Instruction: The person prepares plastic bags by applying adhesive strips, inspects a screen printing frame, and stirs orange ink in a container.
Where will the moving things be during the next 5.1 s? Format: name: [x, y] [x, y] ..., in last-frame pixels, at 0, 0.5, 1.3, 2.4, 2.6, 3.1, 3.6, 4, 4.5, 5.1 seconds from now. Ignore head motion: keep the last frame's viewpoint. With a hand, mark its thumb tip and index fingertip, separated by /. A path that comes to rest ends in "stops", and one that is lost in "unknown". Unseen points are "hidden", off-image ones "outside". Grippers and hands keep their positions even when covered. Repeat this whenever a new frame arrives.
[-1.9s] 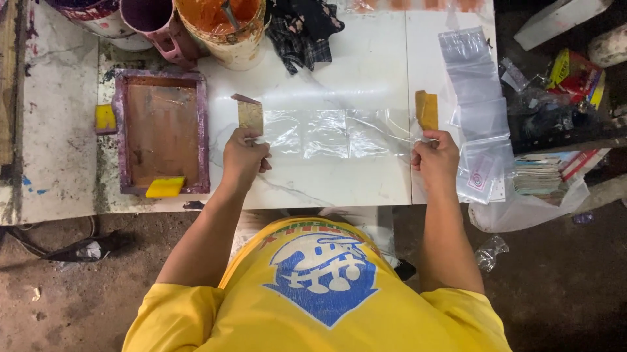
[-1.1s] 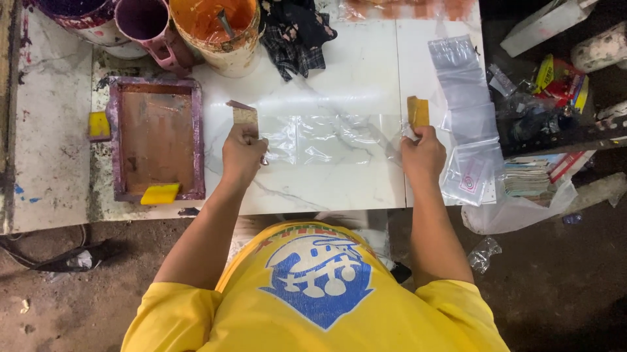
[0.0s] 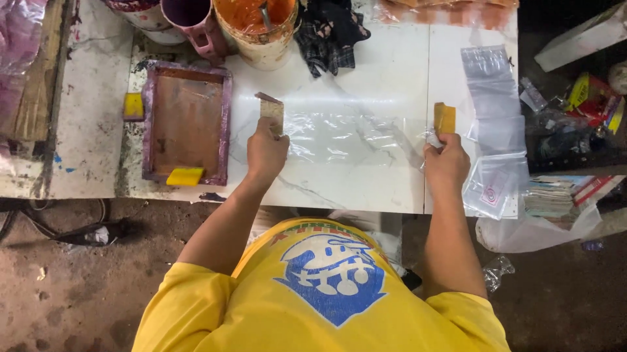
left hand: [285, 140]/[276, 125] [282, 143]/[275, 130] [330, 166]/[310, 134] [338, 162]/[321, 131] [339, 162]/[321, 131] [334, 159]/[313, 129] [328, 155]/[304, 126] [329, 153]/[300, 124] [337, 162]/[320, 128] [338, 160]/[318, 126]
right hand: [427, 147]/[438, 141] [429, 147]/[439, 141] [443, 146]/[451, 140] [386, 162]/[403, 143] [388, 160]/[407, 143] [393, 155]/[413, 139] [398, 144]/[421, 128] [402, 143]/[423, 128] [391, 152]/[408, 133] [393, 149]/[410, 132]

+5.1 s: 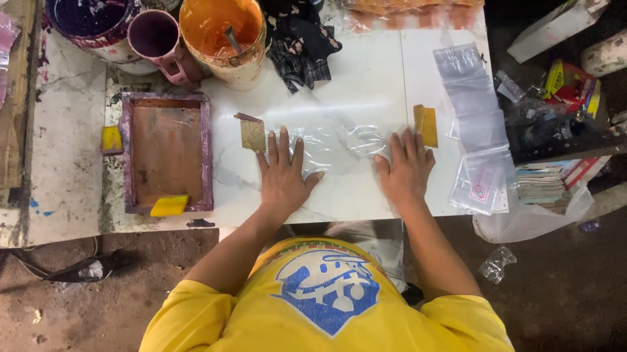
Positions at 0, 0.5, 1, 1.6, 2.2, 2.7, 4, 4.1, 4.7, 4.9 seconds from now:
right hand: [377, 156]/[392, 136] [379, 155]/[394, 136] [385, 57]/[394, 29] outside outside [426, 3]/outside [386, 154]/[389, 137] [379, 162]/[389, 142] [378, 163]/[397, 141] [378, 164]/[395, 142]

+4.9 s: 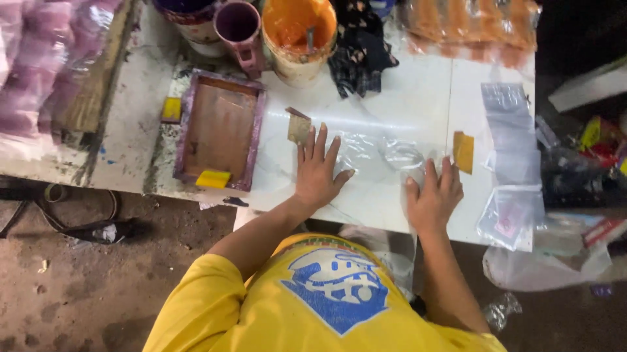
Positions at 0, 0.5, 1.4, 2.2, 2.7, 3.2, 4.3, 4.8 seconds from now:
purple-edged screen printing frame: [219, 130] [219, 130] [219, 130] [223, 130] [237, 144] [344, 158] [423, 159] [433, 160]
yellow squeegee: [213, 179] [213, 179] [213, 179] [216, 181] [239, 200] [342, 212] [421, 209] [430, 212]
left hand: [350, 171]/[338, 138] [348, 181]/[332, 148] [192, 147]/[168, 134] [183, 146]/[182, 140] [196, 166]/[193, 157] [305, 180]/[303, 167] [380, 184]/[379, 168] [389, 189]/[388, 171]
right hand: [409, 179]/[429, 161] [413, 177]/[439, 167] [329, 199]/[332, 178] [253, 170]/[256, 149] [281, 183]/[277, 161] [382, 200]/[383, 182] [462, 197]/[462, 178] [468, 202]/[471, 185]

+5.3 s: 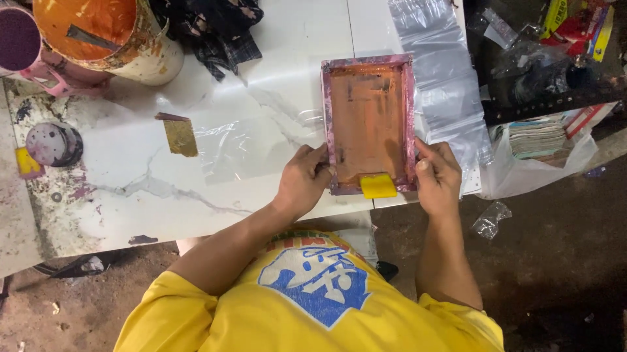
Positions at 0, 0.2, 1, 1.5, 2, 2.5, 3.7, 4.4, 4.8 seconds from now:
purple-edged screen printing frame: [369, 124] [364, 125] [352, 125] stops
yellow squeegee: [377, 186] [374, 186] [366, 185] [363, 183] stops
left hand: [331, 172]/[327, 148] [329, 171]/[323, 149] [319, 172]/[313, 151] [316, 171]/[311, 151] stops
right hand: [423, 161]/[419, 141] [419, 161]/[415, 141] [405, 157]/[402, 138] [401, 155]/[398, 137] [398, 153]/[397, 135] stops

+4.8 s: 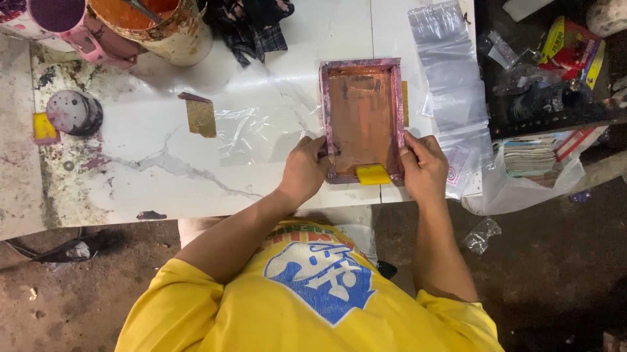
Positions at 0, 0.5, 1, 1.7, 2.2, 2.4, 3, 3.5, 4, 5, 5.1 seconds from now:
white tub of orange ink: [150, 24] [150, 24] [150, 24] [150, 24] [150, 24] [150, 24] [160, 16] [167, 90] [184, 135] [234, 151] [238, 149]
pink-handled stirring stick: [143, 10] [143, 10] [143, 10] [143, 10] [143, 10] [143, 10] [143, 10] [143, 10] [143, 10] [279, 151] [273, 160]
left hand: [329, 160]/[322, 142] [327, 161]/[318, 146] [232, 287]/[247, 282] [137, 273]/[121, 250] [127, 107]/[126, 95] [146, 90]/[132, 71] [162, 79]/[134, 51] [117, 94]/[116, 85] [79, 138]/[168, 107] [159, 131]/[195, 110] [159, 127]/[194, 105]
right hand: [405, 150]/[406, 134] [400, 151]/[404, 129] [426, 148]/[432, 131] [320, 188]/[318, 177] [221, 104]/[220, 80] [215, 25]/[222, 11] [197, 65]/[195, 39] [207, 111]/[199, 101] [285, 199]/[282, 156] [258, 208]/[254, 198] [249, 214]/[251, 208]

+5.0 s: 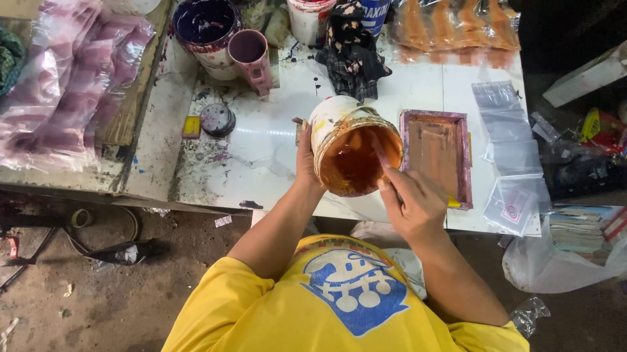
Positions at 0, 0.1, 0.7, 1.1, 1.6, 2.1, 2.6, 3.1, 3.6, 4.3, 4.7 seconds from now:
pink-handled stirring stick: [380, 156] [372, 164] [366, 174] [369, 155] [376, 165] [366, 162] [358, 172] [353, 176] [357, 177] [361, 182] [358, 177]
left hand: [312, 122]/[325, 118] [309, 121]/[322, 116] [309, 120]/[323, 116] [308, 120]/[327, 117] [308, 120]/[332, 117] [315, 128]/[332, 127] [315, 125]/[336, 127] [310, 125]/[332, 126] stops
right hand: [385, 177]/[383, 169] [372, 185]/[372, 182] [365, 181]/[364, 180] [377, 174]/[375, 166] [382, 180]/[381, 176] [373, 171]/[367, 163] [364, 172]/[357, 168] [368, 186]/[363, 182] [380, 193]/[374, 188] [371, 185]/[365, 188] [377, 184]/[370, 182]

